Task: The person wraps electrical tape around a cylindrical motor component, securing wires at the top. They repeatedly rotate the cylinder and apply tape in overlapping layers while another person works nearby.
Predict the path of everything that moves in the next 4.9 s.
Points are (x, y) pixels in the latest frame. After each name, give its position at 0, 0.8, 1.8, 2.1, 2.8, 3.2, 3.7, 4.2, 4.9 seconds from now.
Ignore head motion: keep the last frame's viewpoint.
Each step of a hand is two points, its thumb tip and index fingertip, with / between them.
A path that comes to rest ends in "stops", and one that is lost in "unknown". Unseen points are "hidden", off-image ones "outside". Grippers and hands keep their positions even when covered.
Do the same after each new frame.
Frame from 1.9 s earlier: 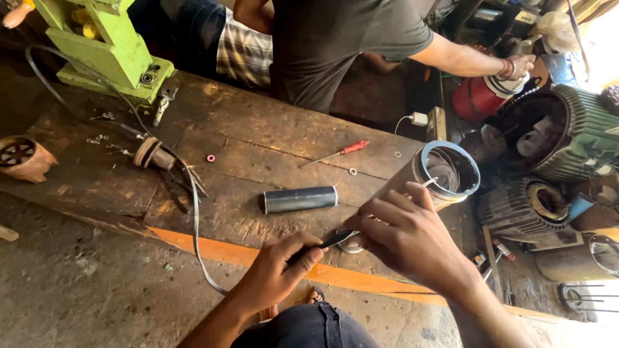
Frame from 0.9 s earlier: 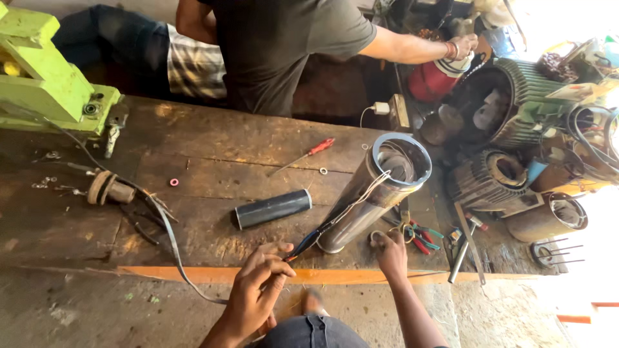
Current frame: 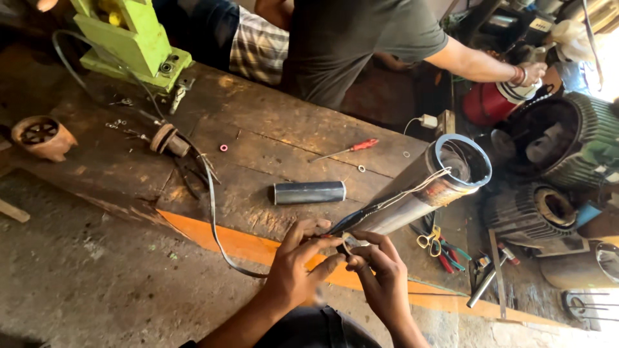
black electrical tape roll: (347, 246) (327, 233) (340, 235) (324, 236) (336, 244) (336, 218) (327, 213) (352, 236) (355, 241)
grey cable with spliced motor wires: (339, 227) (347, 227) (329, 243) (310, 246) (352, 227) (347, 227) (346, 224) (339, 229) (346, 227)
left hand: (340, 258)/(338, 239) (320, 250)/(313, 216) (325, 246)/(320, 237) (326, 256)/(324, 243) (323, 245)/(324, 238) (333, 236)/(329, 230) (333, 230)/(325, 235) (336, 239)/(338, 226) (340, 233)/(340, 218)
right hand: (351, 259)/(352, 256) (339, 250)/(341, 238) (345, 259)/(346, 237) (347, 272)/(347, 234) (345, 267)/(350, 244) (340, 250)/(346, 236) (353, 253)/(359, 241) (376, 248)/(375, 236) (368, 253)/(382, 248)

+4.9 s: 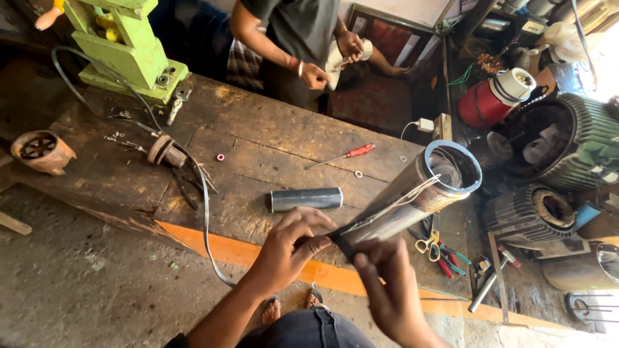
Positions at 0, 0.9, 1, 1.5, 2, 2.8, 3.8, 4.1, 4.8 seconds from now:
black electrical tape roll: (345, 247) (331, 212) (331, 216) (331, 238) (329, 212) (335, 194) (338, 234) (334, 226) (347, 221)
grey cable with spliced motor wires: (336, 234) (340, 222) (340, 223) (315, 238) (350, 229) (337, 214) (336, 213) (348, 213) (344, 213)
left hand: (330, 241)/(330, 226) (326, 231)/(332, 213) (330, 232)/(333, 216) (332, 248)/(332, 232) (335, 226)/(327, 231) (330, 211)/(319, 212) (327, 222)/(331, 208) (336, 231)/(330, 212) (340, 222)/(340, 202)
right hand: (359, 260)/(372, 254) (360, 230)/(351, 212) (359, 229)/(349, 213) (338, 222)/(353, 222) (352, 239)/(364, 232) (352, 220)/(346, 198) (369, 216)/(359, 197) (368, 224)/(360, 200) (363, 221)/(355, 199)

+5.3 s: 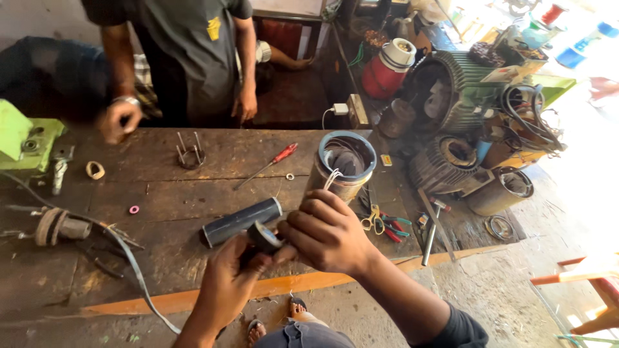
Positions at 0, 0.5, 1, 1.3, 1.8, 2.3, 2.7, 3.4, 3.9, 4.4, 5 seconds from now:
black electrical tape roll: (264, 238) (273, 226) (279, 219) (275, 213) (243, 221) (260, 217) (296, 221) (284, 210) (294, 198) (330, 223) (303, 199)
grey cable with spliced motor wires: (279, 238) (289, 236) (278, 234) (286, 229) (271, 219) (281, 229) (287, 229) (301, 223) (283, 225) (308, 223) (319, 212)
left hand: (274, 256)/(267, 245) (275, 234)/(276, 242) (281, 250)/(277, 234) (279, 229)/(269, 237) (264, 237)/(255, 225) (279, 241)/(264, 233) (288, 235)/(278, 224) (299, 225)/(286, 231) (300, 220)/(294, 225) (309, 234)/(301, 221) (323, 220)/(304, 205)
right hand: (275, 255)/(275, 221) (294, 246)/(301, 231) (322, 245)/(327, 224) (307, 238)/(320, 233) (331, 221)/(334, 217) (309, 236)/(314, 225) (308, 235)/(315, 233) (306, 234)/(311, 224) (333, 230)/(336, 211) (352, 228)/(362, 212) (350, 203)/(332, 193)

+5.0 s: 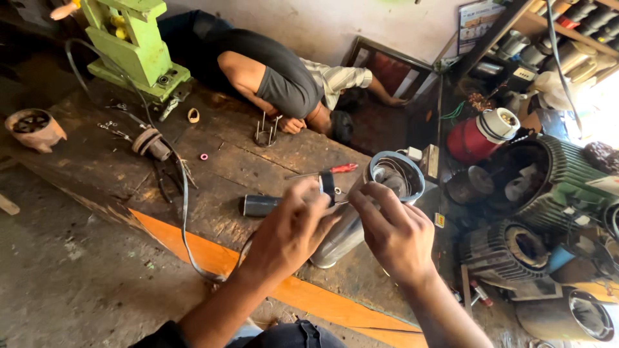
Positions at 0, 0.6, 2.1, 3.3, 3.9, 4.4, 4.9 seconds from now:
black electrical tape roll: (327, 188) (337, 196) (364, 213) (359, 212) (349, 192) (361, 217) (347, 244)
grey cable with spliced motor wires: (336, 206) (314, 216) (345, 202) (351, 197) (354, 200) (344, 207) (355, 196)
left hand: (336, 214)/(325, 193) (335, 224)/(326, 212) (337, 209)/(339, 196) (346, 202)/(348, 193) (351, 186)/(338, 194) (365, 201)/(342, 196) (356, 195)/(348, 204)
right hand: (367, 213)/(354, 194) (347, 213)/(360, 198) (376, 225)/(391, 216) (370, 223)/(376, 201) (359, 219)/(365, 204) (357, 221)/(356, 207) (368, 319)/(346, 330)

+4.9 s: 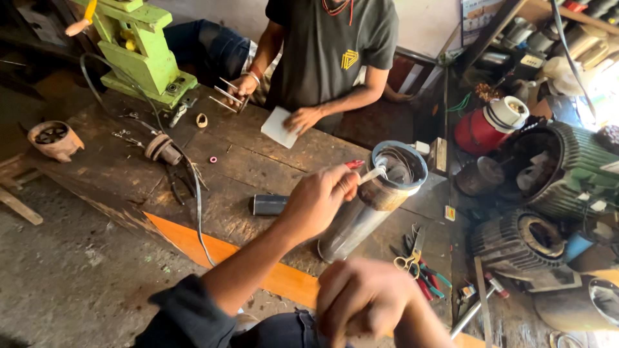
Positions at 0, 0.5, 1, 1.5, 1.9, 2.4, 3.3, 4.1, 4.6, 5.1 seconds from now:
black electrical tape roll: (352, 228) (340, 255) (318, 250) (314, 247) (290, 257) (275, 235) (276, 229) (270, 219) (255, 230) (282, 218)
grey cable with spliced motor wires: (358, 181) (345, 206) (301, 242) (291, 238) (287, 240) (291, 242) (300, 231) (293, 223) (274, 226) (302, 218)
left hand: (359, 179)/(351, 190) (336, 208)/(336, 200) (301, 257)/(295, 246) (281, 254)/(273, 220) (278, 249)/(278, 238) (286, 254)/(283, 240) (284, 244)/(289, 246) (272, 230)/(274, 232) (260, 244)/(261, 232) (273, 231)/(270, 233)
right hand: (371, 292)/(351, 305) (359, 259)/(334, 244) (316, 267)/(324, 254) (311, 262)/(312, 246) (294, 276)/(296, 262) (286, 263)/(290, 233) (295, 256)/(299, 249) (293, 247)/(301, 246) (264, 246)/(271, 232) (282, 241)/(286, 233)

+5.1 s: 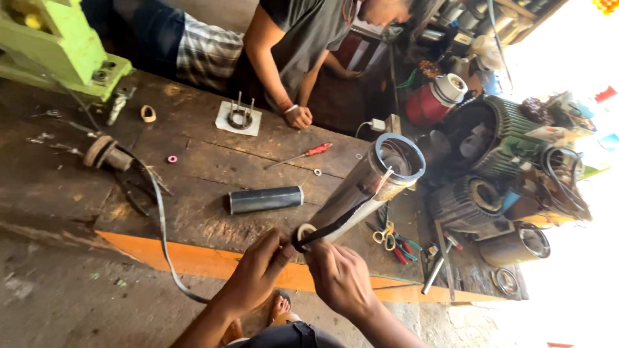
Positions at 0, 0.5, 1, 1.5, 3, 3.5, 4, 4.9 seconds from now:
black electrical tape roll: (304, 237) (294, 234) (305, 251) (311, 237) (321, 240) (298, 221) (327, 251) (328, 234)
grey cable with spliced motor wires: (321, 232) (312, 240) (318, 237) (325, 239) (330, 234) (318, 230) (329, 233) (314, 248)
left hand: (292, 249)/(286, 251) (297, 245)/(300, 250) (298, 261)/(301, 249) (304, 251)/(302, 251) (313, 240)/(308, 245) (303, 236)/(298, 235) (313, 250)/(317, 237) (329, 259)/(323, 243)
right hand: (308, 259)/(314, 251) (327, 263)/(333, 267) (327, 267)/(333, 255) (325, 260)/(329, 253) (333, 257)/(341, 247) (336, 250)/(346, 248) (341, 260)/(348, 253) (356, 257)/(364, 249)

